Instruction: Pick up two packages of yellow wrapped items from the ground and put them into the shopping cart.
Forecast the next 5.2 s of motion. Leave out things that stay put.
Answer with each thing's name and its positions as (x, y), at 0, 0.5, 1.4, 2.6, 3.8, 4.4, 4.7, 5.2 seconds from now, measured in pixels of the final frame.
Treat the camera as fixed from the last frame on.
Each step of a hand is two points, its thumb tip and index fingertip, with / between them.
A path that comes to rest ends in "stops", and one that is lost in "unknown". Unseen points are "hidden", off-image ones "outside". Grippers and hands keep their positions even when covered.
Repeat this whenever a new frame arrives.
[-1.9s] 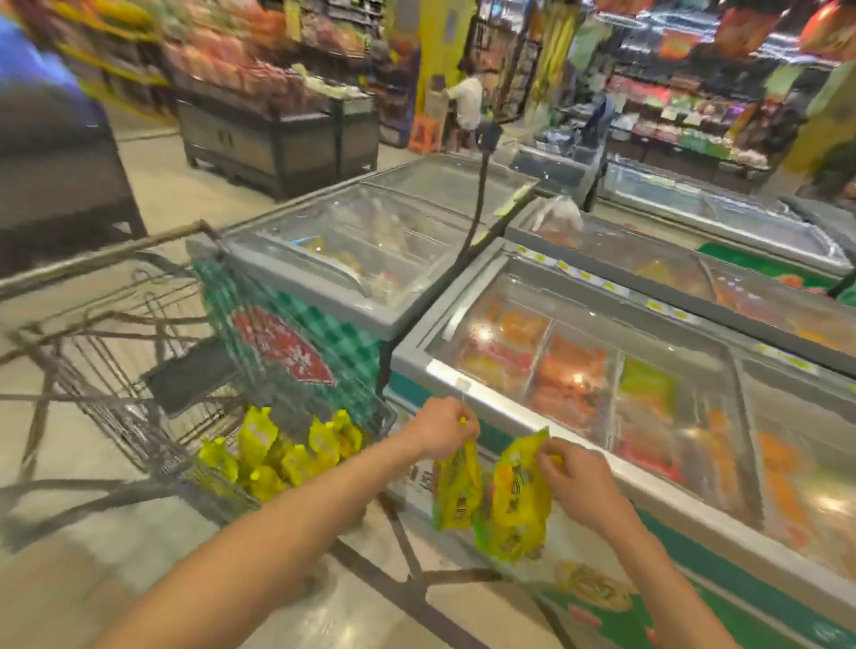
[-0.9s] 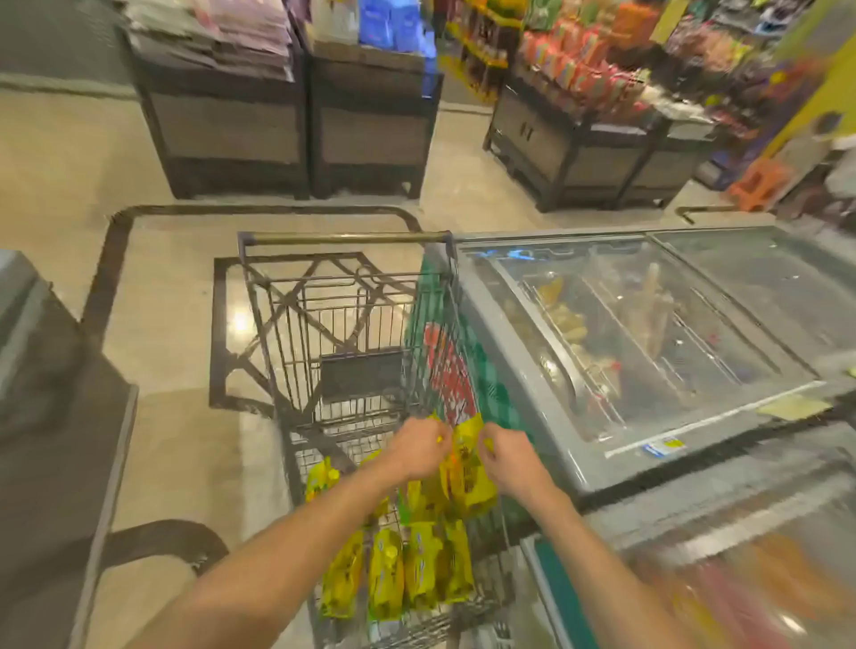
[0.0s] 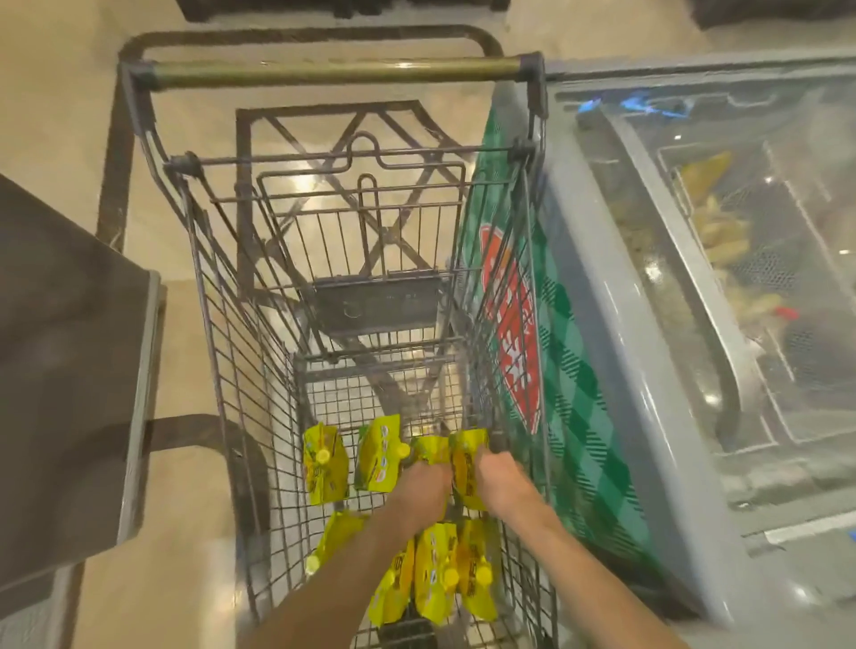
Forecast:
yellow spouted pouch: (469, 467) (467, 461) (484, 436) stops
left hand: (432, 485)/(439, 484) (429, 479)/(440, 464) (347, 537)/(380, 402) unknown
right hand: (498, 479)/(487, 467) (490, 476)/(467, 447) (462, 580)/(473, 461) unknown

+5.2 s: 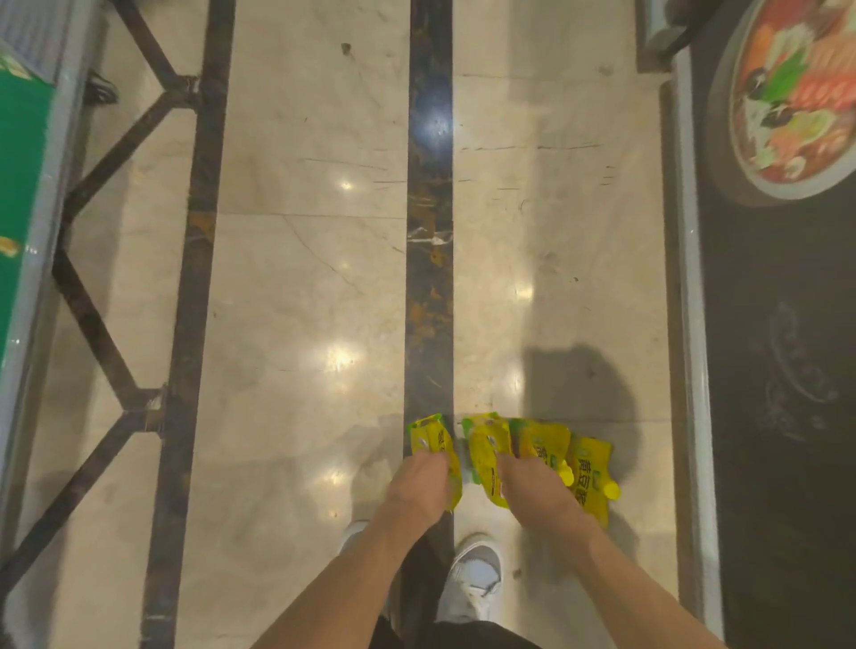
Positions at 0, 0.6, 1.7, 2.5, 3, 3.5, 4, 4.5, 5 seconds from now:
yellow spouted pouch: (436, 458) (176, 443) hidden hidden hidden hidden hidden hidden hidden
yellow spouted pouch: (490, 455) (720, 526) hidden hidden hidden hidden hidden hidden hidden

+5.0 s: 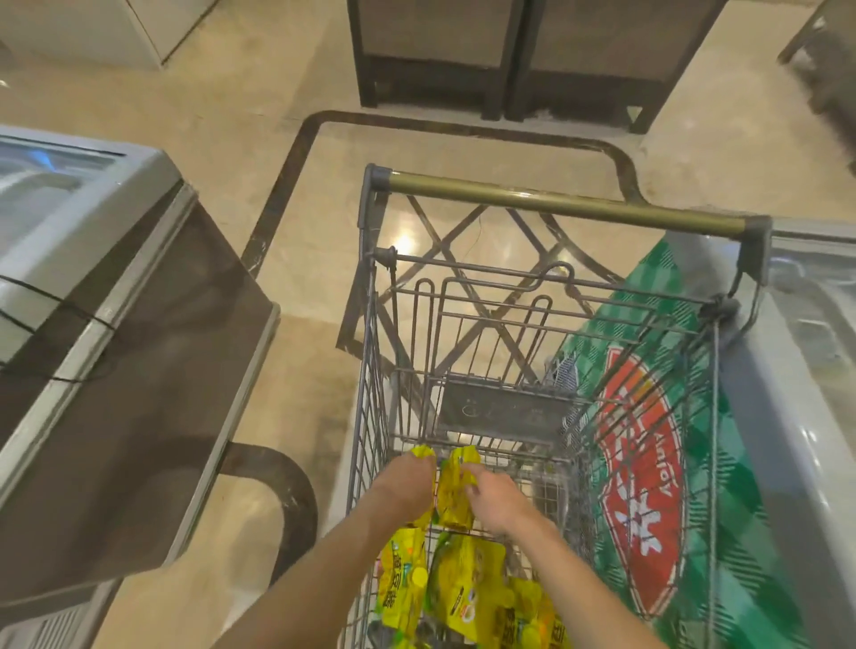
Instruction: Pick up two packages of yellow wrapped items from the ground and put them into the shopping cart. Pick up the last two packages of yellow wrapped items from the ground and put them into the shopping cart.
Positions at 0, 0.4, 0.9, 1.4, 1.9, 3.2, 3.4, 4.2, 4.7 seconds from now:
yellow spouted pouch: (423, 479) (410, 495) stops
left hand: (418, 476)/(424, 464) (427, 444)/(438, 419) (499, 582)/(501, 469) unknown
right hand: (467, 483)/(463, 461) (513, 440)/(501, 415) outside/(629, 548) unknown

